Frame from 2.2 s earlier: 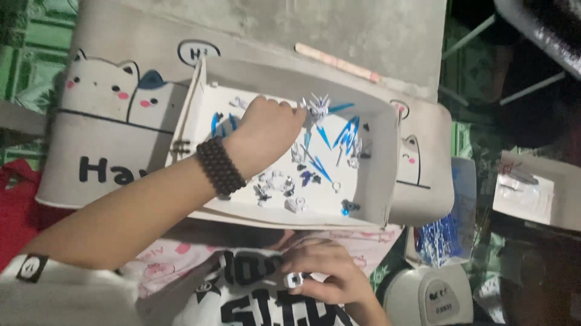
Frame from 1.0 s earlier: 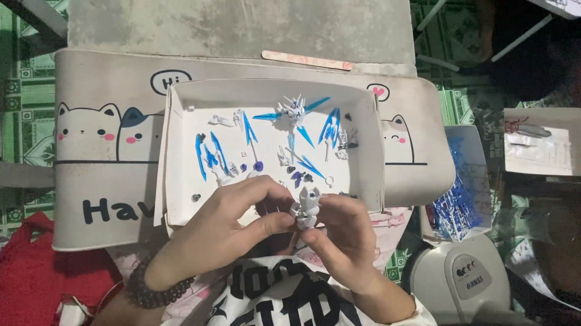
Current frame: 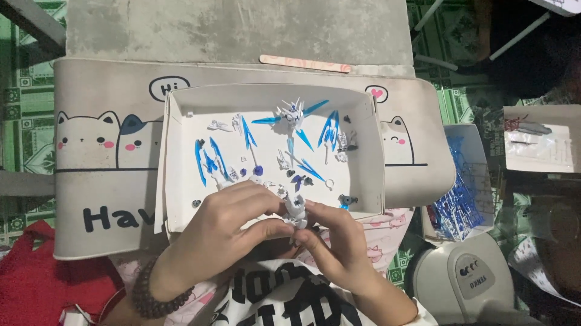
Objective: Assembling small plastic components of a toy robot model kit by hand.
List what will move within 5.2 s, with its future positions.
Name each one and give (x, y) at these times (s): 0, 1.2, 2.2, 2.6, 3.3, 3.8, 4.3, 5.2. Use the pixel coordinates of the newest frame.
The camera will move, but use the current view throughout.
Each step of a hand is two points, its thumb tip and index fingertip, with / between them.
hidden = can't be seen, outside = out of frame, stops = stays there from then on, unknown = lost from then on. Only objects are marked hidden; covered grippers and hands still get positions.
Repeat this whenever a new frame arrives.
white robot leg assembly: (296, 212) (298, 219) (317, 194) (305, 189) hidden hidden hidden (363, 283)
left hand: (290, 234)/(284, 218) (295, 235)/(281, 226) (205, 187)/(217, 164) (206, 182)/(208, 170) (230, 198)/(252, 180) (249, 187)/(250, 178) (237, 188)/(246, 181) (271, 190)/(275, 184)
right hand: (301, 238)/(309, 208) (313, 236)/(307, 209) (324, 217)/(324, 183) (309, 213)/(307, 180) (479, 322)/outside unknown

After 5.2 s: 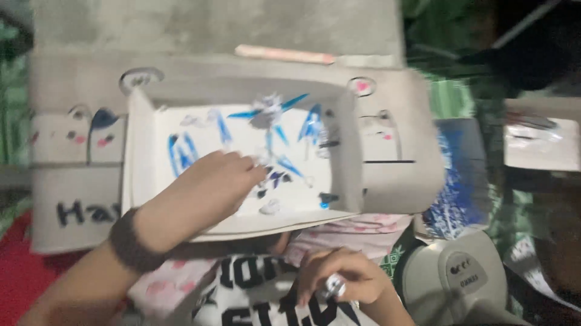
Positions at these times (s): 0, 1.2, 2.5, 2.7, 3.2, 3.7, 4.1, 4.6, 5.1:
white robot leg assembly: (334, 286) (250, 306) (249, 256) (248, 266) (260, 237) (277, 229) (288, 228) (284, 233) (269, 252)
left hand: (247, 185)/(251, 179) (241, 200)/(245, 200) (217, 205)/(213, 198) (210, 202)/(208, 202) (197, 204)/(199, 196) (225, 200)/(227, 193) (197, 182)/(200, 164) (194, 180)/(203, 165) (180, 138)/(183, 123)
right hand: (334, 293)/(316, 288) (254, 321)/(250, 301) (256, 262)/(253, 252) (252, 274)/(250, 260) (266, 251)/(265, 236) (277, 244)/(275, 229) (288, 243)/(280, 226) (281, 251)/(276, 232) (264, 279)/(267, 250)

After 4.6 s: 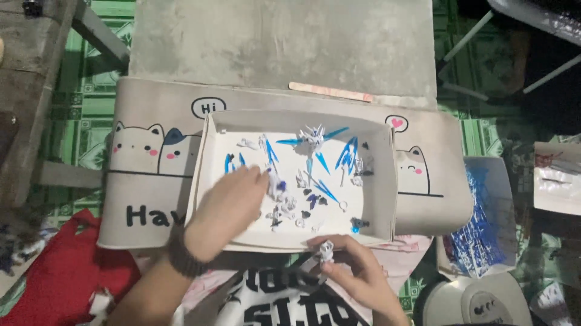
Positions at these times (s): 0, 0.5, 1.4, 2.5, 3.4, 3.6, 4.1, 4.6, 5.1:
white robot leg assembly: (326, 252) (313, 267) (320, 259) (327, 256) (330, 261) (329, 258) (339, 256) (315, 254) hidden
left hand: (251, 196)/(259, 184) (243, 160)/(247, 147) (256, 164)/(254, 150) (271, 184)/(275, 155) (263, 187)/(266, 164) (253, 187)/(254, 165) (246, 189)/(249, 165) (247, 192)/(252, 169) (251, 189)/(255, 174)
right hand: (322, 268)/(318, 250) (308, 292)/(311, 265) (320, 278)/(322, 251) (335, 273)/(330, 255) (344, 283)/(330, 260) (340, 278)/(327, 255) (344, 270)/(339, 251) (325, 265)/(316, 250) (309, 266)/(301, 256)

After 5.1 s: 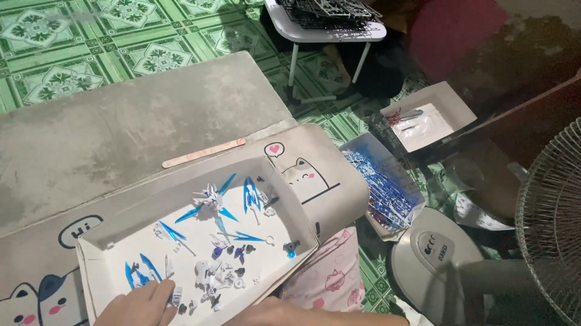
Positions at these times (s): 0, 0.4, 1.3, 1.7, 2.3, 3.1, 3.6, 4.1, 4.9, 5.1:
white robot leg assembly: hidden hidden hidden (340, 230) (319, 221) (342, 227) (303, 238) (291, 248) (261, 246) (258, 247)
left hand: (172, 306)/(170, 289) (171, 312)/(172, 284) (391, 269)/(392, 190) (180, 325)/(173, 296) (206, 299)/(220, 259) (232, 231)/(242, 201) unknown
right hand: outside outside (393, 313)/(380, 295) (334, 241)/(340, 217) (325, 223)/(323, 206) (349, 228)/(341, 212) (310, 241)/(302, 223) (297, 248)/(286, 232) (266, 256)/(259, 233) (263, 255)/(257, 234)

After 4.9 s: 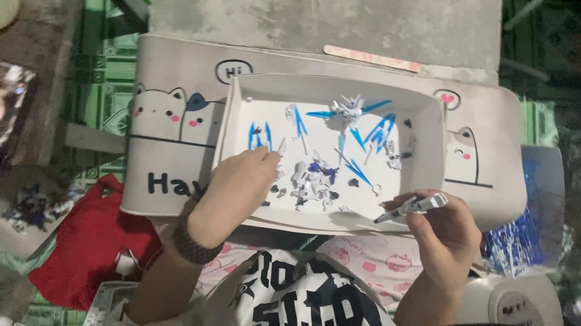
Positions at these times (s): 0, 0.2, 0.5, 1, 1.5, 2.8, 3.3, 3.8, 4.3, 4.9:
white robot leg assembly: (413, 206) (404, 202) (403, 200) (389, 213) (362, 215) (345, 209) (343, 207) (342, 204) (351, 210) (347, 213)
small white ring-shaped part: hidden hidden hidden (304, 180) (316, 193) (331, 203) hidden hidden hidden hidden
left hand: (268, 170)/(269, 164) (270, 168)/(270, 159) (264, 166)/(266, 158) (295, 182)/(304, 180) (308, 202)/(313, 193) (326, 206)/(335, 201) (327, 209)/(334, 202) (328, 211)/(331, 202) (342, 218)/(339, 214) (353, 217)/(362, 215)
right hand: (410, 219)/(421, 194) (404, 213)/(413, 190) (404, 214)/(414, 187) (386, 226)/(400, 196) (365, 230)/(378, 196) (346, 232)/(356, 200) (345, 230)/(354, 201) (346, 228)/(359, 199) (344, 228)/(364, 197) (339, 251)/(367, 181)

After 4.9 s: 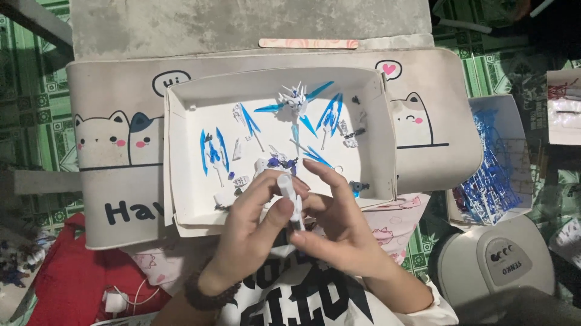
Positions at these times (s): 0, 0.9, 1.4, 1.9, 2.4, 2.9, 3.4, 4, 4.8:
white robot leg assembly: (290, 199) (285, 190) (289, 200) (298, 211) (310, 225) (296, 265) (309, 308) outside (217, 319)
left hand: (290, 202)/(305, 197) (294, 197)/(303, 186) (282, 201)/(286, 186) (292, 210)/(295, 197) (293, 226)/(302, 215) (272, 257)/(283, 244) (287, 325)/(300, 316) outside outside/(200, 316)
right hand: (294, 238)/(306, 163) (296, 223)/(310, 161) (302, 217)/(292, 188) (307, 219)/(294, 205) (314, 232)/(308, 215) (322, 295)/(309, 246) (334, 316)/(325, 291) outside/(314, 312) (311, 219)/(300, 206)

